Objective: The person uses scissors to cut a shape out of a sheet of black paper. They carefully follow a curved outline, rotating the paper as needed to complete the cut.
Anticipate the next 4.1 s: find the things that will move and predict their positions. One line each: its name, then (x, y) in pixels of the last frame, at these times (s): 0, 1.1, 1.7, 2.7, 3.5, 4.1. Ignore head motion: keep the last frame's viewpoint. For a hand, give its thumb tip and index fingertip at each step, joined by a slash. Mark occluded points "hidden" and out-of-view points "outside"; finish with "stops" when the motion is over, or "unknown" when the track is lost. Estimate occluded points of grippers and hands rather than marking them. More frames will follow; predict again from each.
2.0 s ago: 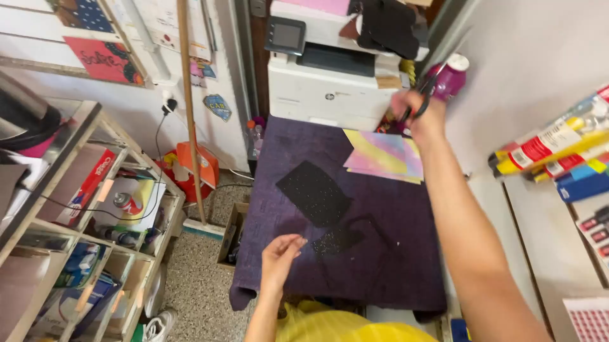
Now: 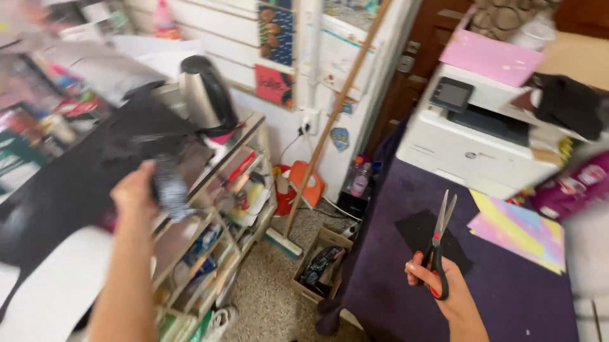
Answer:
black and red scissors: (437, 245) outside outside outside (608, 337) (563, 308)
black paper sheet: (428, 237) (428, 244) (494, 204) (518, 247) (504, 274) (478, 263)
left hand: (158, 175)/(155, 173) (445, 295)/(450, 263) (473, 206)/(474, 196) (535, 292)/(517, 278) (521, 282)/(503, 244) (481, 265)/(476, 240)
right hand: (409, 265)/(416, 272) outside (581, 337)/(568, 331) (601, 331)/(608, 335) outside (536, 319)/(536, 323)

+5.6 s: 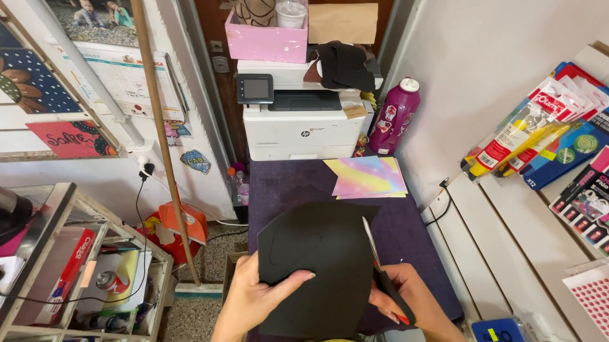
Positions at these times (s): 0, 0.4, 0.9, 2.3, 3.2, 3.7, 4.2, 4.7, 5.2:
black and red scissors: (380, 272) (379, 264) (383, 259) (319, 258) (335, 265) (351, 262) (354, 265) (353, 267) (346, 268)
black paper sheet: (318, 266) (318, 261) (316, 258) (239, 253) (242, 256) (264, 250) (264, 253) (255, 251) (255, 257)
left hand: (309, 274)/(300, 249) (309, 266)/(301, 246) (309, 266)/(310, 238) (275, 265)/(246, 256) (278, 266)/(252, 256) (296, 267)/(274, 251) (293, 270)/(271, 255) (284, 274)/(257, 255) (309, 266)/(283, 250)
right hand: (364, 292)/(385, 304) (363, 285)/(388, 300) (367, 280)/(398, 294) (294, 282)/(314, 304) (315, 282)/(334, 299) (329, 279)/(339, 294) (333, 284)/(354, 306) (333, 284)/(358, 304) (327, 292)/(341, 303)

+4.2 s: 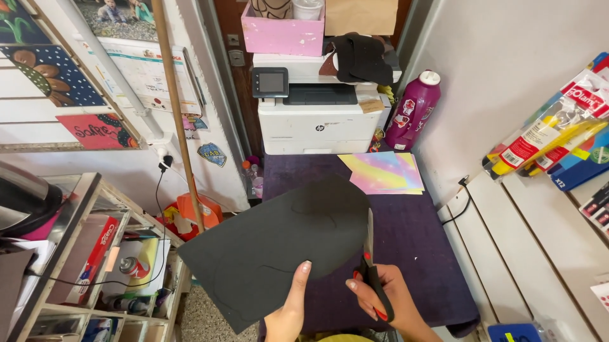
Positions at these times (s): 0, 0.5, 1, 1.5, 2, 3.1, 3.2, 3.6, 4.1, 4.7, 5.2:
black paper sheet: (278, 247) (269, 245) (269, 250) (279, 252) (277, 255) (284, 245) (283, 245) (273, 237) (277, 222) (284, 188) (292, 194)
left hand: (307, 265)/(285, 249) (298, 269)/(271, 248) (322, 261)/(297, 244) (329, 266)/(309, 250) (324, 270)/(305, 251) (329, 268)/(313, 251) (327, 267)/(312, 251) (316, 266)/(301, 247) (306, 263)/(295, 242) (324, 253)/(298, 225) (331, 251)/(319, 235)
right hand: (346, 280)/(367, 303) (346, 280)/(371, 301) (340, 288)/(354, 299) (347, 275)/(364, 292) (354, 276)/(382, 297) (347, 282)/(360, 299) (347, 281)/(362, 299) (350, 282)/(372, 302) (353, 286)/(381, 305) (338, 282)/(363, 305) (343, 286)/(359, 301)

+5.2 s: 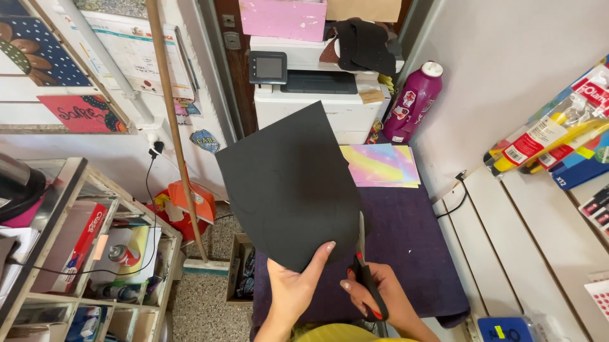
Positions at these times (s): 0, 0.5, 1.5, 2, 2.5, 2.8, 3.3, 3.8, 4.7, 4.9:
black and red scissors: (361, 262) (364, 262) (361, 257) (379, 250) (378, 246) (372, 248) (366, 246) (355, 243) (358, 257) (362, 259)
black paper sheet: (290, 185) (296, 190) (315, 178) (340, 185) (341, 180) (346, 172) (340, 174) (346, 168) (363, 195) (369, 202)
left hand: (329, 245)/(317, 229) (332, 251)/(320, 234) (338, 231)/(310, 212) (351, 240)/(324, 213) (343, 236)/(316, 206) (333, 233)/(310, 202) (328, 235)/(304, 201) (335, 234)/(302, 202) (326, 241)/(296, 190) (327, 244)/(297, 179)
right hand: (340, 280)/(355, 295) (345, 281)/(360, 298) (340, 270)/(354, 290) (357, 267)/(370, 283) (361, 266)/(376, 281) (356, 268)/(372, 284) (349, 268)/(367, 282) (336, 264)/(350, 280) (350, 285)/(367, 289) (355, 288)/(375, 292)

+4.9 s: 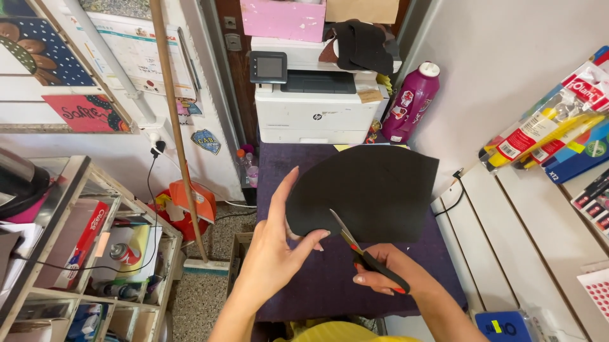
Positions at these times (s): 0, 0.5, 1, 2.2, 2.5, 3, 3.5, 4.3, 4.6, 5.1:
black and red scissors: (359, 251) (363, 250) (351, 250) (350, 260) (350, 261) (350, 265) (346, 267) (347, 266) (346, 266) (347, 273)
black paper sheet: (365, 193) (372, 192) (362, 193) (362, 206) (359, 208) (355, 212) (358, 219) (356, 217) (350, 213) (356, 218)
left hand: (324, 233)/(295, 171) (330, 225)/(290, 178) (337, 233)/(312, 198) (325, 234)/(323, 254) (323, 237)/(325, 251) (313, 231)/(310, 250) (315, 239)/(308, 259) (319, 243)/(312, 270) (320, 243)/(319, 268) (321, 247)/(321, 271)
right hand: (352, 279)/(372, 283) (355, 278)/(367, 280) (339, 276)/(354, 288) (346, 295)/(368, 312) (343, 293)/(365, 302) (340, 290)/(369, 295) (342, 302)/(363, 297) (337, 297)/(357, 300) (331, 295)/(351, 299) (329, 300)/(352, 304)

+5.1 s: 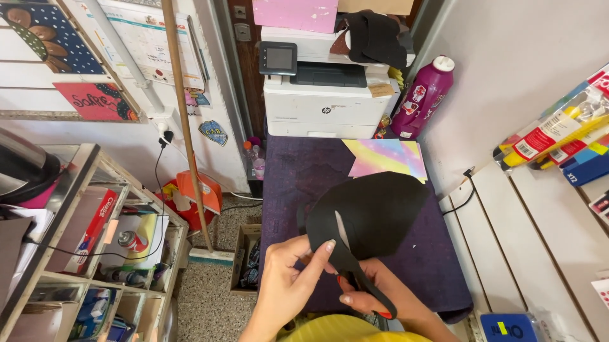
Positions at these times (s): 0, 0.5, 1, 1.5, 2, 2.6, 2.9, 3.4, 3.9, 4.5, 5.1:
black and red scissors: (354, 270) (352, 270) (355, 279) (351, 279) (351, 270) (354, 275) (355, 271) (361, 285) (356, 276) (356, 278) (358, 282)
black paper sheet: (366, 215) (346, 213) (346, 218) (345, 207) (333, 195) (339, 187) (330, 176) (331, 192) (315, 183) (303, 188) (294, 204)
left hand: (330, 243)/(329, 267) (321, 243)/(320, 241) (322, 239)/(312, 260) (319, 242)/(307, 265) (302, 242)/(296, 217) (309, 244)/(296, 206) (321, 249)/(294, 212) (313, 243)/(286, 195) (321, 247)/(287, 221) (318, 239)/(276, 205) (310, 240)/(296, 219)
right hand: (335, 296)/(359, 301) (331, 287)/(355, 297) (335, 297)/(352, 305) (326, 294)/(344, 302) (338, 284)/(358, 292) (335, 290)/(349, 290) (334, 284)/(353, 290) (337, 294)/(345, 293) (332, 289)/(358, 300) stops

